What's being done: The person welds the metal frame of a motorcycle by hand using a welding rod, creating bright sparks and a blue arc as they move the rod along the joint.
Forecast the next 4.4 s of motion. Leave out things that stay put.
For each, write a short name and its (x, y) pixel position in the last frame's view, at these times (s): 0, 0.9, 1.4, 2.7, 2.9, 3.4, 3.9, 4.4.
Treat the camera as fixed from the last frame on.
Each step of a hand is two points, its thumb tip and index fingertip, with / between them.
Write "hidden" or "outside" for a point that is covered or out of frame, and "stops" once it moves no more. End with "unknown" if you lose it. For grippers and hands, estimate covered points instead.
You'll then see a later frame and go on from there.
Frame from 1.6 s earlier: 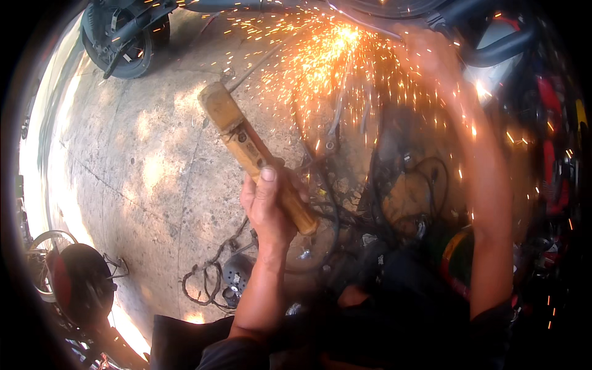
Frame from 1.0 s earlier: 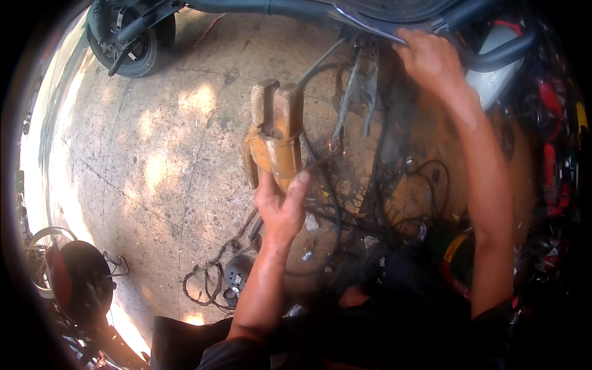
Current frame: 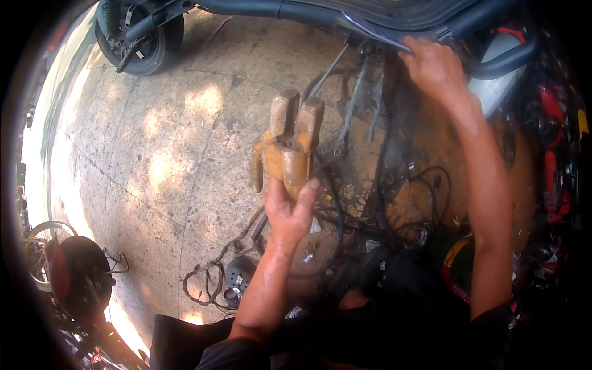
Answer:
yellow electrode holder with welding rod: (289, 150) (290, 145) (283, 144) (280, 142) (281, 142) (283, 141) (273, 158) (286, 145)
left hand: (314, 177)/(293, 156) (317, 171)/(296, 150) (308, 167)/(301, 156) (307, 166)/(296, 155) (307, 166)/(296, 154) (312, 168)/(297, 149) (295, 178)/(291, 170) (312, 173)/(297, 153)

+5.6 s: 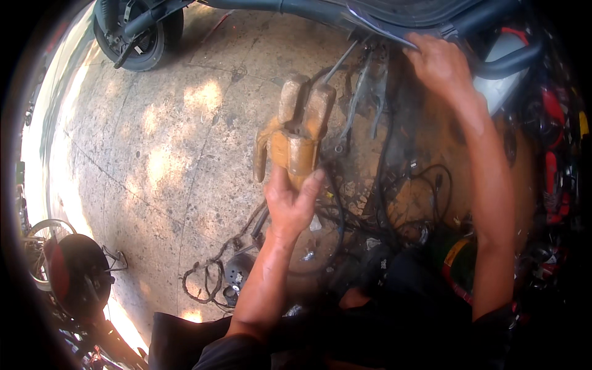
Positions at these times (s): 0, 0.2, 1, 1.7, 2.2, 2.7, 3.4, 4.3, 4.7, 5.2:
yellow electrode holder with welding rod: (294, 139) (288, 141) (271, 154) (286, 142) (289, 139) (289, 135) (284, 144) (291, 137) (285, 142) (289, 139)
left hand: (321, 168)/(297, 143) (318, 166)/(299, 147) (299, 173)/(300, 160) (311, 172)/(296, 150) (314, 167)/(299, 150) (315, 166)/(300, 147) (310, 172)/(295, 154) (316, 167)/(298, 145) stops

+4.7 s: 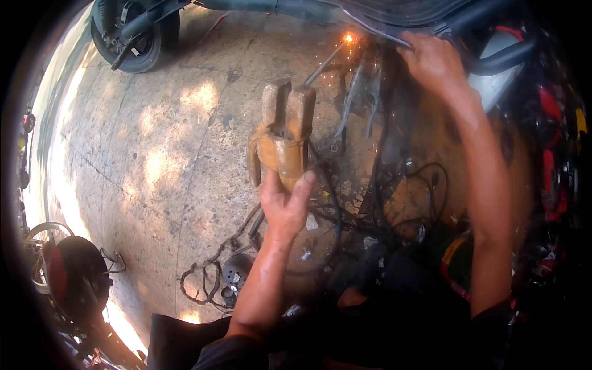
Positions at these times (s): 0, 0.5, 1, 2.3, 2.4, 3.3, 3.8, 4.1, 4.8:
yellow electrode holder with welding rod: (281, 142) (284, 138) (284, 136) (287, 138) (288, 137) (284, 140) (289, 137) (289, 136) (266, 159)
left hand: (309, 170)/(294, 152) (310, 167)/(295, 148) (311, 166)/(296, 147) (312, 166)/(294, 146) (312, 165)/(294, 145) (312, 168)/(290, 146) (314, 164)/(293, 142) (315, 166)/(294, 143) (292, 175)/(281, 165)

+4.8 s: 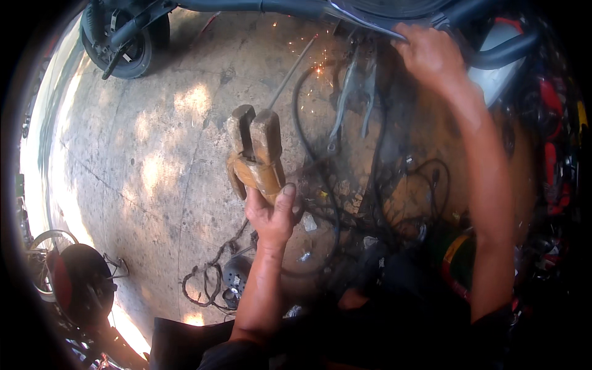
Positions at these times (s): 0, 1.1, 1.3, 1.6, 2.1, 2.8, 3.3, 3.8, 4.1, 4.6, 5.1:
yellow electrode holder with welding rod: (258, 164) (264, 152) (273, 150) (280, 145) (280, 143) (278, 142) (277, 151) (280, 145) (281, 142) (279, 147) (284, 142)
left hand: (285, 180)/(274, 168) (292, 179)/(278, 165) (302, 178)/(285, 161) (309, 176)/(292, 157) (308, 173)/(291, 155) (307, 170)/(291, 154) (304, 176)/(289, 162) (306, 173)/(292, 156) stops
right hand: (400, 39)/(398, 26) (403, 40)/(408, 36) (402, 42)/(408, 37) (397, 37)/(406, 23) stops

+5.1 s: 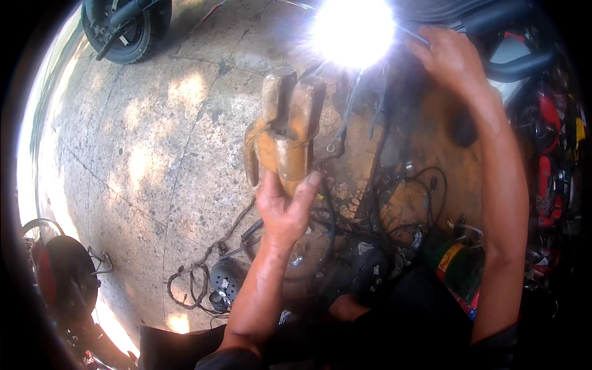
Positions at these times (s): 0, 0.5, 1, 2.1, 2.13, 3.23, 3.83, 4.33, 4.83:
yellow electrode holder with welding rod: (285, 139) (280, 145) (282, 141) (274, 147) (274, 147) (282, 139) (271, 147) (276, 150) (278, 145)
left hand: (313, 173)/(294, 152) (311, 175)/(294, 156) (310, 174)/(294, 155) (307, 176)/(288, 153) (306, 176)/(287, 152) (310, 169)/(292, 147) (301, 173)/(281, 151) (304, 178)/(286, 160) (306, 177)/(290, 157)
right hand: (414, 42)/(423, 29) (414, 41)/(421, 25) (413, 38)/(417, 32) (412, 42)/(418, 36) (412, 42)/(417, 36) (413, 41)/(417, 34) (408, 49)/(404, 29) (412, 42)/(418, 36) (412, 41)/(417, 35)

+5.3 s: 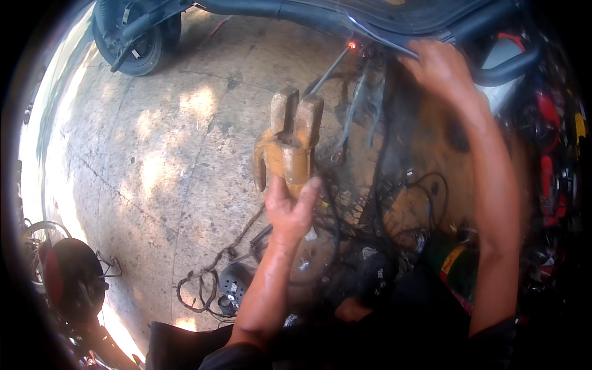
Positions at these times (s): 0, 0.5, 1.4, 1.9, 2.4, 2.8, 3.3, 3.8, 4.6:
yellow electrode holder with welding rod: (290, 149) (292, 147) (290, 147) (293, 145) (297, 149) (282, 160) (283, 157) (284, 151) (291, 145)
left hand: (315, 177)/(299, 158) (315, 175)/(298, 153) (315, 174)/(298, 157) (318, 171)/(302, 152) (323, 176)/(305, 155) (309, 185)/(294, 170) (311, 185)/(297, 168) (312, 178)/(297, 161) (317, 173)/(302, 158)
right hand: (407, 56)/(411, 49) (407, 54)/(412, 47) (406, 54)/(410, 48) (407, 56)/(411, 47) (422, 59)/(425, 42) (406, 55)/(411, 49) stops

